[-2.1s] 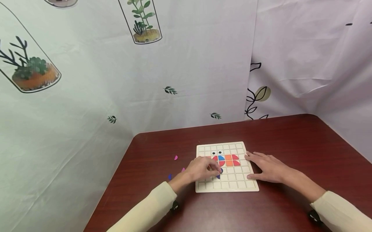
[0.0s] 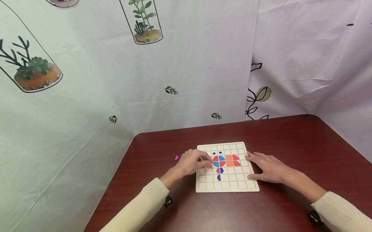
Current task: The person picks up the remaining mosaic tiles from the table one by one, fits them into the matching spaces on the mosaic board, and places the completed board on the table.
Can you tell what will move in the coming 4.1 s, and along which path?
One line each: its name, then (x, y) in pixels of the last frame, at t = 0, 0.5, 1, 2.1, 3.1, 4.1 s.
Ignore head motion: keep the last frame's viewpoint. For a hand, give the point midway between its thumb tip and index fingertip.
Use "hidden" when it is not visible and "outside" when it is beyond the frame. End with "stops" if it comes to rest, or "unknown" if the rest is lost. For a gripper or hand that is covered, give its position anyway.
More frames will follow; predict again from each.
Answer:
left hand: (209, 165) (198, 161) (191, 161) (183, 169) (182, 172) (182, 172)

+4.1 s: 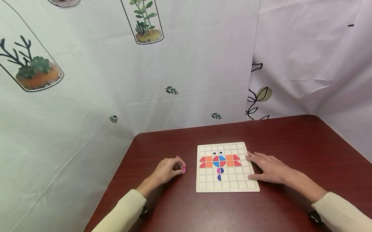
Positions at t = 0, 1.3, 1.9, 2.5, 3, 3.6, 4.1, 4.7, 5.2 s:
pink semicircle tile: (184, 169) (188, 166) (198, 164) (208, 165) (217, 170) (223, 176) stops
left hand: (182, 172) (187, 167) (195, 164) (206, 166) (215, 170) (222, 176) stops

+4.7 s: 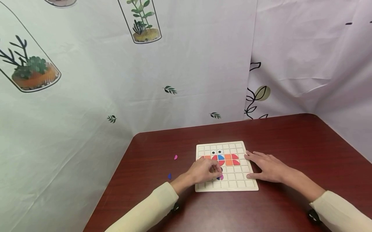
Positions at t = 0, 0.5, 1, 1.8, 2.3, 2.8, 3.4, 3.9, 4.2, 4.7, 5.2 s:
left hand: (220, 177) (220, 177) (222, 177) (213, 169) (197, 157) (183, 155) (175, 156) (174, 158) (174, 159) (174, 160) (174, 163)

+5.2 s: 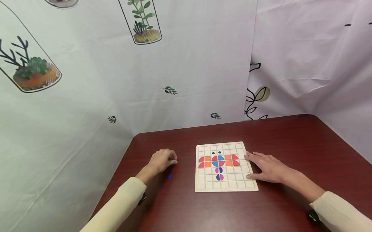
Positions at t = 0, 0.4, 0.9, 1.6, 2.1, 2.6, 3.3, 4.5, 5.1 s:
pink semicircle tile: hidden hidden hidden hidden (204, 166) (211, 173) (218, 183) stops
left hand: (174, 163) (173, 163) (181, 159) (191, 157) (202, 165) (211, 172) (218, 183) (217, 180) (214, 175)

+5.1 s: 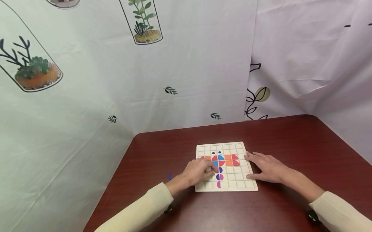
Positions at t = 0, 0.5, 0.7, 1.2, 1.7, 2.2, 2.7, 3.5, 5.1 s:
left hand: (214, 175) (214, 175) (211, 174) (195, 164) (179, 161) (173, 168) (169, 176) stops

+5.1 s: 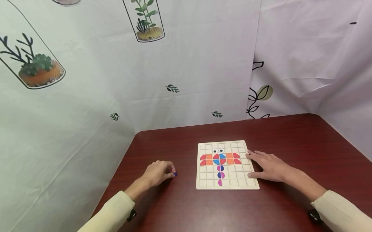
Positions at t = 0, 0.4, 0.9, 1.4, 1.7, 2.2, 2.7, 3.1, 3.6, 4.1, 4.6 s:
dark blue semicircle tile: (175, 174) (177, 170) (183, 163) (190, 160) (194, 159) (205, 162) (215, 168) (222, 176) (223, 182) (224, 184) hidden
left hand: (171, 177) (173, 172) (179, 164) (186, 161) (191, 160) (203, 162) (214, 169) (221, 177) (224, 181) (225, 184) unknown

